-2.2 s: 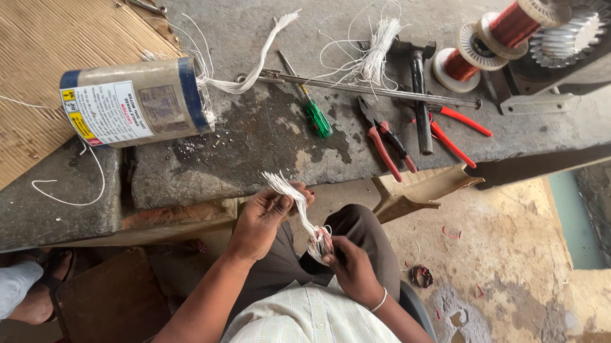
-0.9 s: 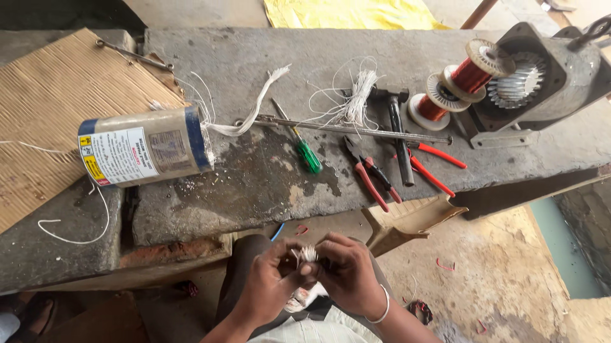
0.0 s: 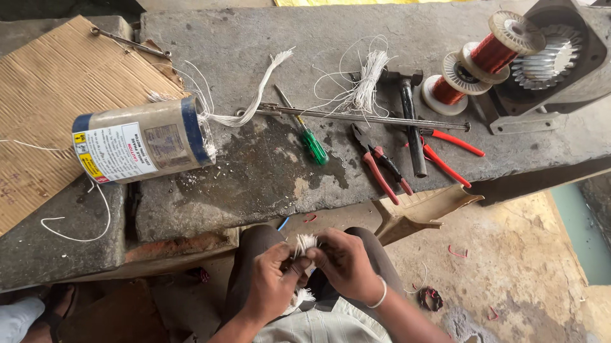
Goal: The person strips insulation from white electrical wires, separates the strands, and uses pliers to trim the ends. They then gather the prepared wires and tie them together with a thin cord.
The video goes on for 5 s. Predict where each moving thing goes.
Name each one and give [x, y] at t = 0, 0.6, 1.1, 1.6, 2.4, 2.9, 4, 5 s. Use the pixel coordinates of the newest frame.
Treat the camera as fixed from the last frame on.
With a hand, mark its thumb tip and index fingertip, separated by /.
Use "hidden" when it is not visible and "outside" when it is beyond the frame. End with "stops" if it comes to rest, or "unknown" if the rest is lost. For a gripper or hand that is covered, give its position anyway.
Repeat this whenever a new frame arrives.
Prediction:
bundle of white wires: [303, 262] [304, 261] [301, 250] [290, 248] [290, 246] [293, 253] [286, 255] [288, 257]
left hand: [308, 258]/[309, 256] [309, 259]/[309, 254] [300, 250]/[301, 248] [289, 248]/[289, 242] [293, 246]/[293, 240] [301, 256]/[302, 247] [293, 256]/[296, 250] [301, 259]/[304, 254]
right hand: [309, 253]/[312, 248] [311, 258]/[311, 243] [316, 243]/[311, 240] [310, 243]/[305, 238] [315, 239]/[320, 219] [316, 244]/[318, 220] [311, 255]/[317, 239] [307, 252]/[312, 240]

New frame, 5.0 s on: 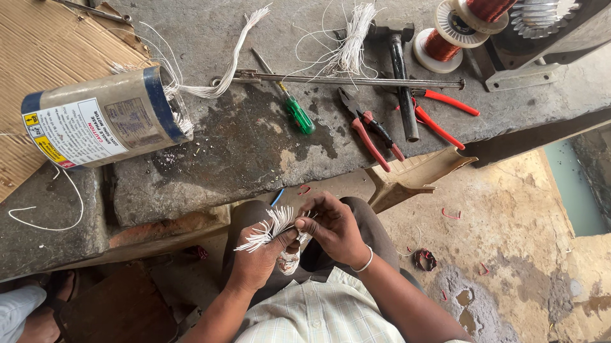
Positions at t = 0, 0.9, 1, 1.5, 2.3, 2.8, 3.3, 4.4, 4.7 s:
right hand: [300, 224]/[304, 212] [302, 234]/[297, 204] [302, 234]/[296, 204] [302, 237]/[307, 224] [306, 233]/[301, 207] [305, 239]/[310, 230] [304, 231]/[303, 207] [302, 231]/[297, 211] [303, 230]/[300, 212]

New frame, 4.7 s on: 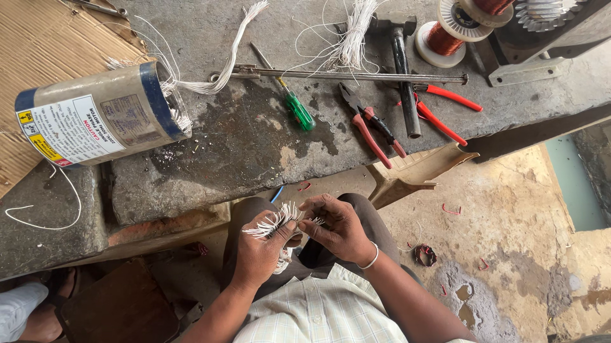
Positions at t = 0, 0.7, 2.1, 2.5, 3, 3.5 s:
right hand: [303, 227]/[301, 209] [304, 225]/[314, 219] [308, 222]/[314, 207] [309, 226]/[306, 208] [308, 228]/[310, 220] [308, 227]/[301, 208]

